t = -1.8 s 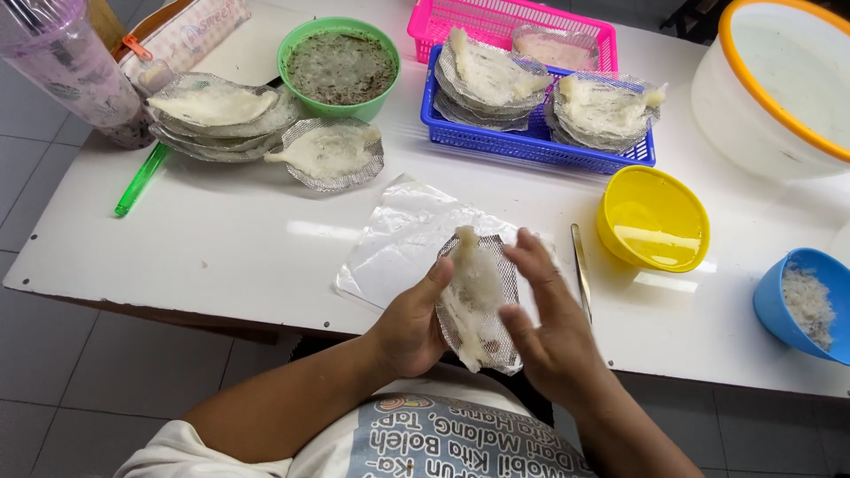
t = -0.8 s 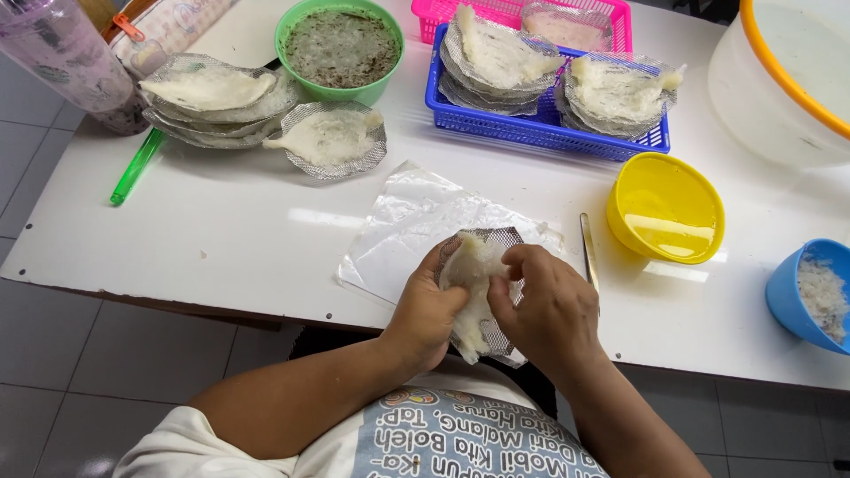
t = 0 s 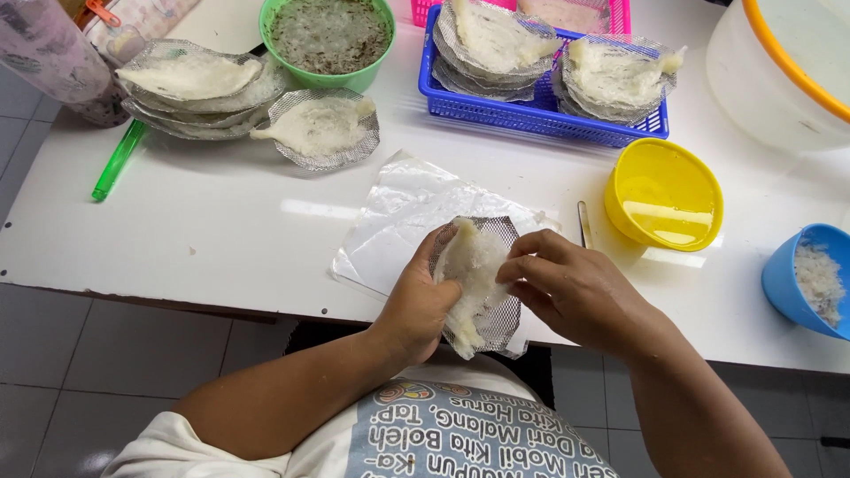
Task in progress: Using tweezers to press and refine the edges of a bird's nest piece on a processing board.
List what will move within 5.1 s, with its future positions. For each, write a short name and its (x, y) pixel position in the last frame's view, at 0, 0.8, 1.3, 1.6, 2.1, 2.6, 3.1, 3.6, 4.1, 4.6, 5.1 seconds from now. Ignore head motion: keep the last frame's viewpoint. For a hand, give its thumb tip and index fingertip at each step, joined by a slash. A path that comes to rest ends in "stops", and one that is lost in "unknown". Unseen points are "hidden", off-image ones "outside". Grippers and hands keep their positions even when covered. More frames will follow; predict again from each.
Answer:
white bird's nest on a dark mesh mold: (477, 285) (486, 301) (485, 304) (482, 297) (481, 289) (474, 282) (478, 279) (492, 289) stops
metal tweezers: (584, 227) (584, 227) (584, 227) (584, 227) (584, 227) (584, 227) (590, 236) (565, 256) stops
left hand: (467, 291)/(470, 227) (482, 314)/(482, 232) (480, 307)/(494, 247) (473, 281)/(486, 248) (468, 288)/(478, 234) (453, 273)/(461, 240) (459, 274)/(460, 232) (470, 267)/(469, 233) (472, 268)/(474, 232) stops
right hand: (518, 285)/(508, 284) (508, 290)/(469, 292) (526, 318)/(490, 292) (517, 316)/(496, 282) (509, 266)/(492, 256) (622, 231)/(615, 233) (603, 266)/(605, 233) (540, 286)/(556, 272) (538, 285)/(560, 277) stops

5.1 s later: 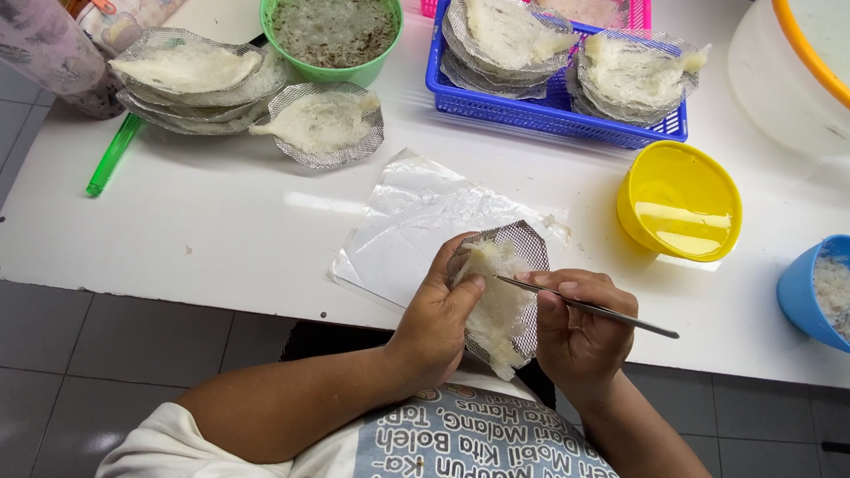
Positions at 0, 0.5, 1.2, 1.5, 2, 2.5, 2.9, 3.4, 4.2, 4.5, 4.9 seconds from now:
metal tweezers: (587, 305) (616, 333) (712, 212) (654, 305) (607, 318) (604, 320) (766, 293) (587, 304) (560, 313) stops
left hand: (480, 275)/(484, 237) (476, 275)/(477, 241) (466, 302)/(474, 251) (489, 284)/(477, 253) (492, 289)/(481, 255) (491, 288)/(481, 254) (473, 289)/(473, 241) (481, 295)/(486, 239) (474, 297)/(487, 240) stops
right hand: (548, 295)/(574, 291) (574, 314)/(606, 319) (705, 206)/(704, 211) (623, 312)/(639, 302) (570, 315)/(575, 304) (567, 314)/(574, 304) (739, 259)/(756, 275) (563, 315)/(582, 303) (540, 315)/(558, 308) stops

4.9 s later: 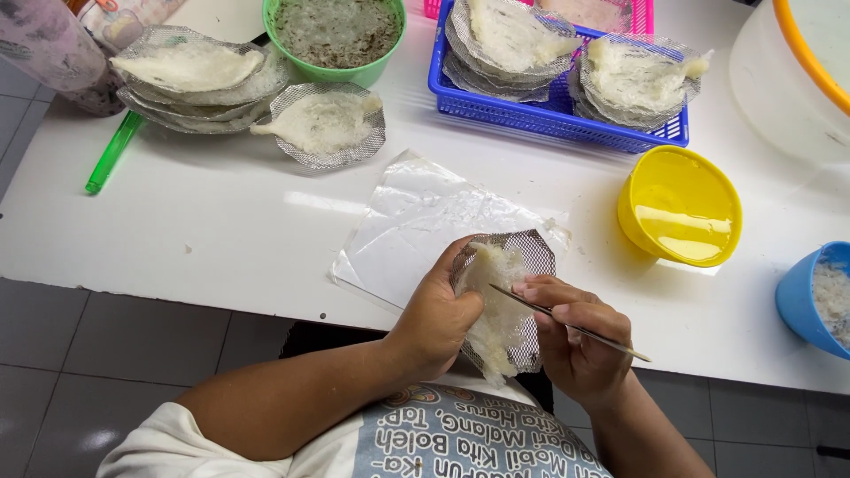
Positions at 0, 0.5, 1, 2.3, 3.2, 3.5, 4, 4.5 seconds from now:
metal tweezers: (570, 323) (636, 342) (741, 284) (596, 348) (575, 335) (578, 339) (573, 346) (598, 352)
left hand: (476, 301)/(495, 245) (475, 304)/(492, 249) (469, 287)/(476, 232) (476, 295)/(486, 235) stops
right hand: (544, 319)/(564, 316) (609, 337)/(640, 335) (714, 287)/(753, 281) (568, 345)/(588, 336) (551, 333)/(571, 326) (552, 339)/(575, 333) (548, 346)/(560, 342) (565, 343)/(591, 344)

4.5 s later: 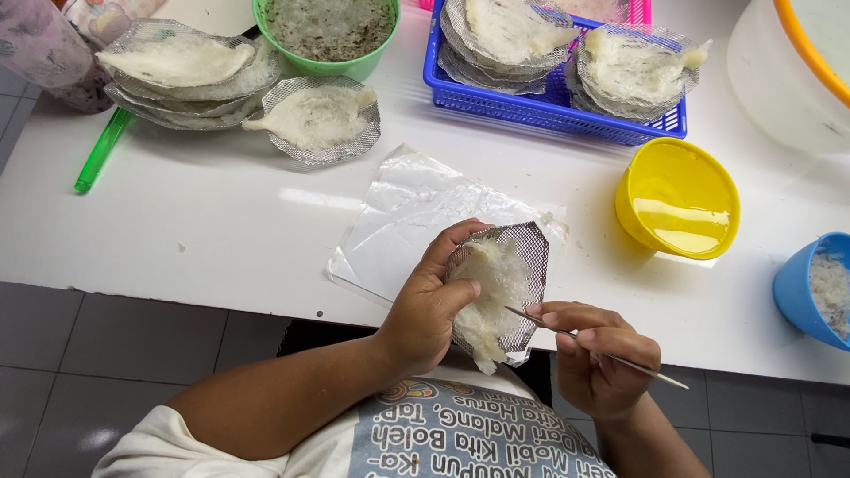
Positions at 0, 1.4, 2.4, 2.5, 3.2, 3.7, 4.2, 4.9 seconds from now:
white bird's nest on a dark mesh mold: (495, 293) (494, 290) (502, 310) stops
metal tweezers: (596, 347) (641, 322) (573, 304) (570, 303) (570, 308) (564, 310) stops
left hand: (473, 290)/(483, 230) (464, 278)/(459, 218) (479, 309)/(490, 240) stops
right hand: (564, 338)/(589, 339) (607, 318)/(631, 309) (543, 303)/(559, 293) (539, 303)/(555, 291) (542, 306)/(558, 297) (537, 310)/(553, 301) (540, 309)/(559, 303) (538, 312)/(553, 307)

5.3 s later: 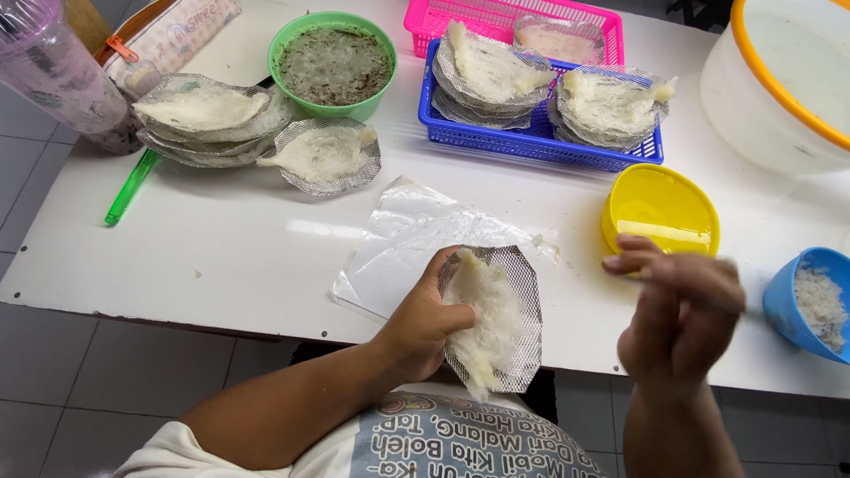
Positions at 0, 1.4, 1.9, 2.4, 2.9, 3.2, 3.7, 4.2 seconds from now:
white bird's nest on a dark mesh mold: (491, 319) (612, 92) (589, 83) (593, 84) (613, 97) stops
metal tweezers: (680, 289) (681, 76) (588, 65) (600, 37) (597, 28) (597, 14) (584, 54) (564, 114)
silver oval mesh mold: (558, 42) (558, 42) (558, 42) (558, 42) (562, 59) (550, 52) outside (494, 216)
flat wet bird's nest piece: (556, 45) (556, 45) (556, 45) (556, 45) (564, 63) (553, 57) (561, 2) (491, 224)
left hand: (472, 320)/(477, 261) (211, 221)/(248, 171) (223, 230)/(246, 178) (214, 239)/(235, 184) (354, 305)/(366, 265) (364, 316)/(379, 304) (377, 321)/(391, 303) (355, 239)/(394, 205)
right hand: (664, 269)/(658, 274) (662, 107)/(684, 89) (550, 109)/(593, 42) (564, 96)/(606, 19) (598, 48)/(617, 49) (585, 54)/(604, 51) outside/(695, 7) (553, 144)/(556, 148)

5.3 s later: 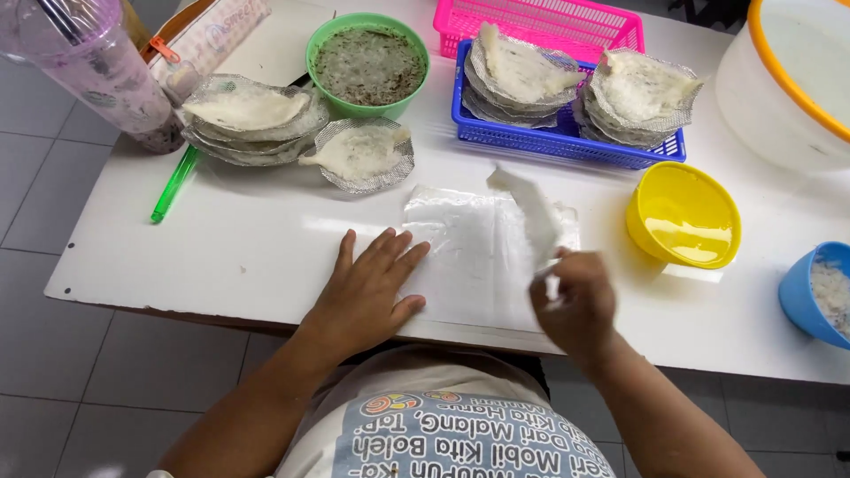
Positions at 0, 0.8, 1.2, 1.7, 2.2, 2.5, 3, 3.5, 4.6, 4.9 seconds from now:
metal tweezers: (551, 281) (562, 163) (547, 208) (528, 230) (545, 231) (530, 240) (526, 242) (535, 236) (518, 264) (503, 274)
silver oval mesh mold: (527, 215) (486, 160) (471, 168) stops
flat wet bird's nest piece: (531, 219) (473, 279) stops
left hand: (426, 300)/(426, 248) (460, 301)/(469, 255) (467, 301)/(475, 256) (468, 300)/(478, 254) (465, 300)/(476, 258) (465, 300)/(474, 258) (465, 300)/(474, 258) (467, 301)/(474, 259) (444, 315)/(462, 282) (443, 316)/(463, 282)
right hand: (542, 267)/(549, 274) (529, 191)/(548, 162) (535, 218)/(525, 213) (512, 233)/(512, 226) (519, 237)/(528, 228) (504, 248)/(514, 235) (500, 248)/(508, 236) (506, 242)/(516, 231) (494, 270)/(500, 259) (478, 281)/(483, 267)

